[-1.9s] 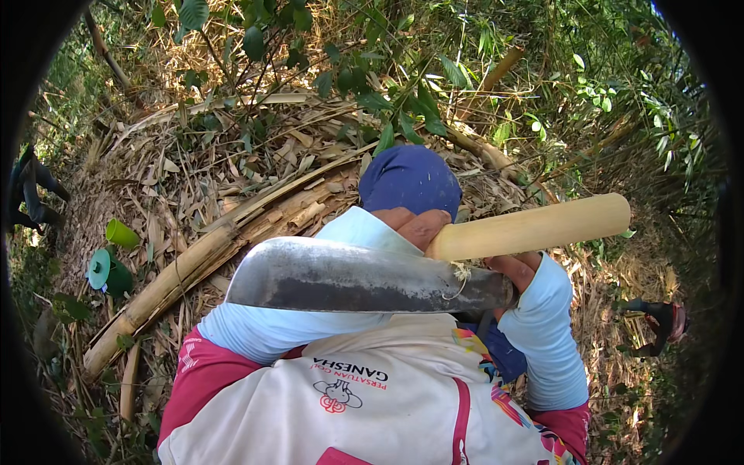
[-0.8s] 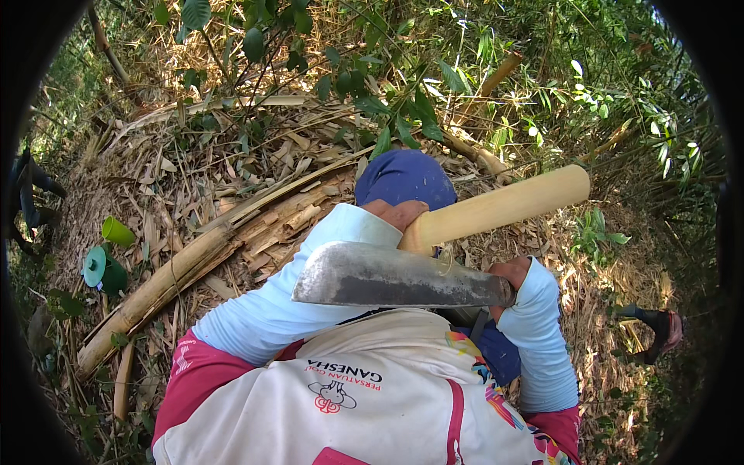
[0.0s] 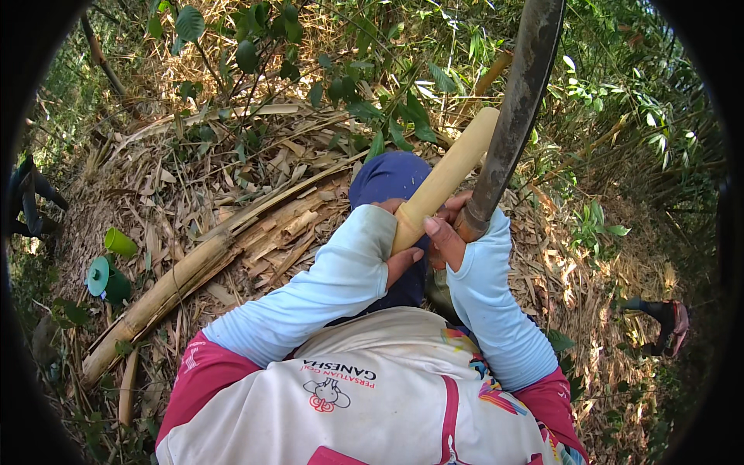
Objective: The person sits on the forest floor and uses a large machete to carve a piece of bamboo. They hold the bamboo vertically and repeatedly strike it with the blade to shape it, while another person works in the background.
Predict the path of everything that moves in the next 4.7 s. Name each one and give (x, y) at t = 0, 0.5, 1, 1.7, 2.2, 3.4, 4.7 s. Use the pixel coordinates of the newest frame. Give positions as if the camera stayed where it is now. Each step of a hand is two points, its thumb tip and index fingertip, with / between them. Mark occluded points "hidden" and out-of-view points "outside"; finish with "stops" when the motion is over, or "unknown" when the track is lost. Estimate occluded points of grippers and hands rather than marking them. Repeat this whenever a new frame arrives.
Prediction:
large steel machete: (511, 137) (516, 140) (382, 284) (376, 290) (374, 309) (392, 306) (385, 334)
carved bamboo piece: (428, 198) (431, 224) (423, 206) (457, 230) (459, 244) (453, 244) (453, 272)
left hand: (413, 255)/(414, 215) (439, 274)/(447, 237) (412, 220)/(408, 210) (413, 266)/(424, 231) (413, 275)/(425, 232) (428, 301)/(449, 255) (430, 320)/(457, 273)
right hand: (428, 221)/(449, 205) (441, 222)/(453, 205) (477, 285)/(478, 260) (480, 290)/(476, 259) (468, 290)/(463, 261) (489, 279)/(485, 256) (474, 285)/(470, 267)

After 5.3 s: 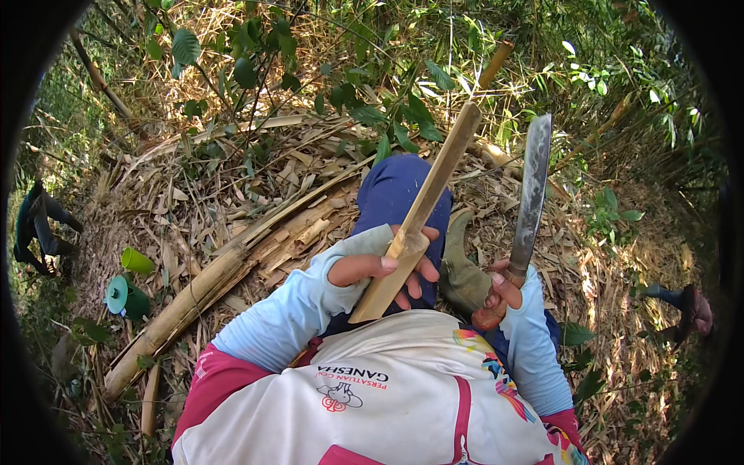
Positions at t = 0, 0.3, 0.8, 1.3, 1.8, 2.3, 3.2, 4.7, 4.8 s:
large steel machete: (528, 221) (535, 253) (508, 229) (508, 241) (513, 248) (554, 287) (515, 252) (419, 239) (413, 240)
carved bamboo piece: (418, 216) (426, 215) (422, 214) (428, 224) (401, 226) (377, 221) (400, 219) (466, 229) (462, 228)
left hand: (396, 264)/(428, 232) (419, 267)/(436, 230) (442, 242)/(427, 227) (436, 265)/(420, 232) (421, 272)/(401, 227) (382, 253)/(393, 207) (384, 212)/(416, 211) (457, 289)/(467, 280) (454, 290)/(465, 281)
right hand: (493, 278)/(499, 264) (516, 280)/(517, 273) (490, 294)/(495, 277) (487, 300)/(495, 284) (486, 300)/(495, 280) (505, 319)/(512, 313) (494, 323)/(505, 309) (497, 269)/(500, 248) (491, 265)/(494, 248)

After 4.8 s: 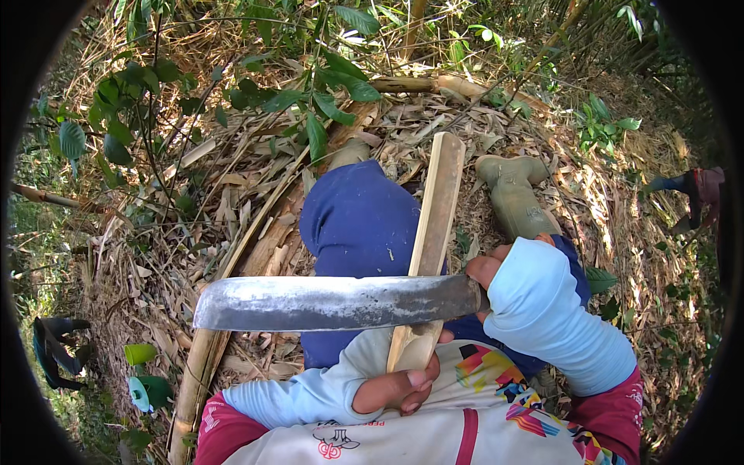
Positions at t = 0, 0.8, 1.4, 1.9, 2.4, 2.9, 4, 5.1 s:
large steel machete: (363, 301) (355, 314) (357, 283) (354, 243) (356, 189) (368, 131) (346, 299) (345, 312)
left hand: (427, 374)/(447, 332) (427, 369)/(440, 337) (423, 369)/(436, 336) (421, 366)/(435, 336) stops
right hand: (479, 302)/(480, 278) (473, 282)/(476, 268) (478, 255)/(479, 235) (479, 234)/(477, 207) (482, 209)/(471, 159) (499, 186)/(495, 154) (462, 271)/(463, 255) (462, 282)/(462, 267)

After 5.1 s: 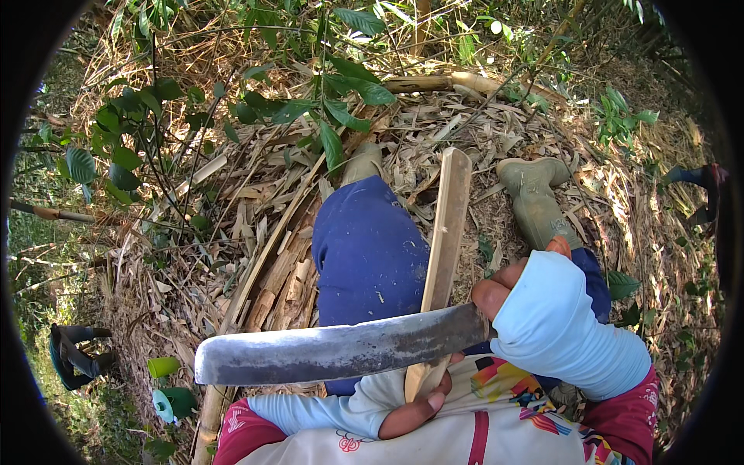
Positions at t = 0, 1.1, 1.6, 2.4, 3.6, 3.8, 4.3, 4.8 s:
large steel machete: (366, 348) (369, 270) (374, 195) (503, 109) (483, 212) (517, 166) (385, 329) (356, 341)
carved bamboo piece: (438, 285) (436, 289) (438, 281) (435, 280) (440, 297) (444, 298) (413, 307) (388, 305)
left hand: (438, 396)/(454, 358) (442, 394)/(451, 353) (442, 392)/(449, 350) (438, 402)/(456, 346) (439, 405)/(462, 340) (441, 406)/(463, 342) (429, 404)/(441, 359) (409, 397)/(426, 369)
right hand: (486, 316)/(487, 300) (506, 264)/(504, 239) (521, 228)/(506, 184) (520, 254)/(537, 236) (485, 323)/(488, 306) (498, 305)/(511, 287) (510, 334)/(509, 301) (474, 329)/(469, 300)

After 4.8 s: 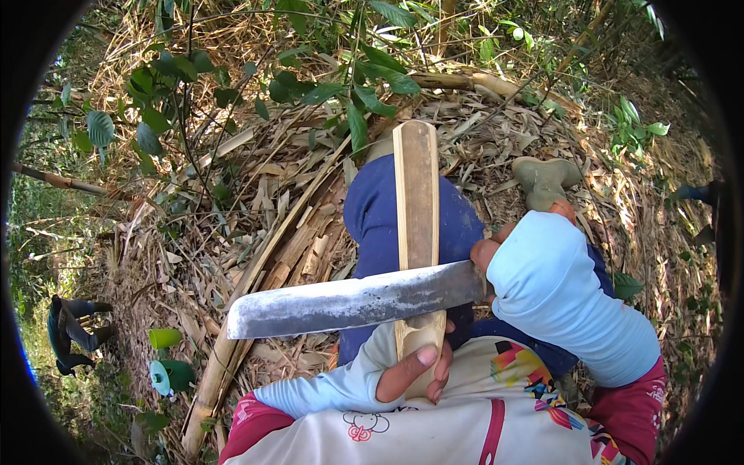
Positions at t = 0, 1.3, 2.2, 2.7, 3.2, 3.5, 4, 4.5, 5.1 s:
large steel machete: (381, 298) (381, 300) (387, 301) (388, 292) (385, 285) (389, 284) (387, 279) (388, 277) (389, 212)
carved bamboo piece: (418, 258) (429, 249) (426, 247) (423, 244) (421, 243) (421, 245) (420, 243) (419, 243) (420, 249)
right hand: (494, 291)/(491, 261) (493, 273)/(501, 256) (497, 272)/(502, 256) (498, 259)/(503, 246) (498, 247)/(502, 232) (497, 244)/(505, 230) (495, 236)/(498, 223) (511, 240)/(506, 215) (524, 193)/(511, 161)

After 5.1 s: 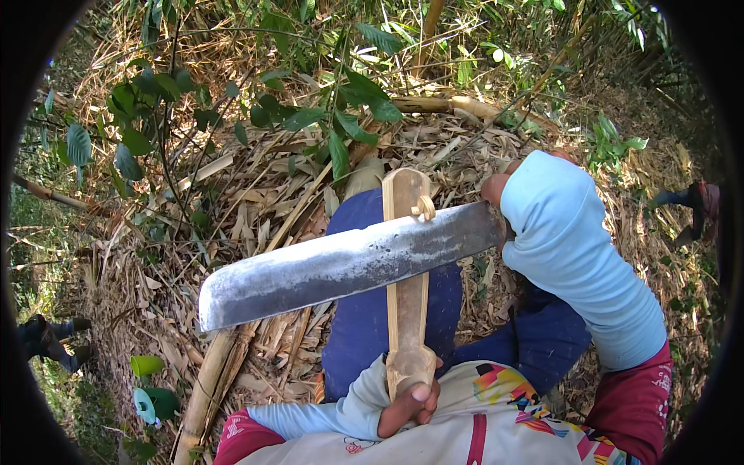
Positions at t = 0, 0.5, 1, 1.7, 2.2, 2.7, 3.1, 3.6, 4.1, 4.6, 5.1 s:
large steel machete: (378, 256) (465, 49) (501, 226) (557, 184) (422, 260) (368, 317) (362, 310) (363, 302) (362, 279) (364, 310) (361, 305)
carved bamboo piece: (408, 288) (420, 294) (414, 295) (409, 335) (415, 365) (413, 363) (410, 365) (409, 364) (409, 362) (406, 359) (404, 357)
left hand: (426, 386)/(433, 364) (433, 390)/(437, 365) (429, 393)/(429, 334) (380, 348)/(434, 322) (424, 378)/(442, 339) (423, 378)/(439, 346) (422, 384)/(435, 351) (422, 380)/(434, 351) (420, 380)/(433, 353) (417, 385)/(434, 357) (414, 385)/(430, 359)
right hand: (512, 232)/(501, 203) (547, 127)/(546, 111) (493, 284)/(503, 283) (529, 277)/(540, 261) (502, 313)/(499, 281) (473, 329)/(468, 304) (474, 324)/(474, 305) (478, 318)/(474, 296) (478, 302)/(480, 279) (465, 321)/(471, 298) (471, 320)/(474, 295)

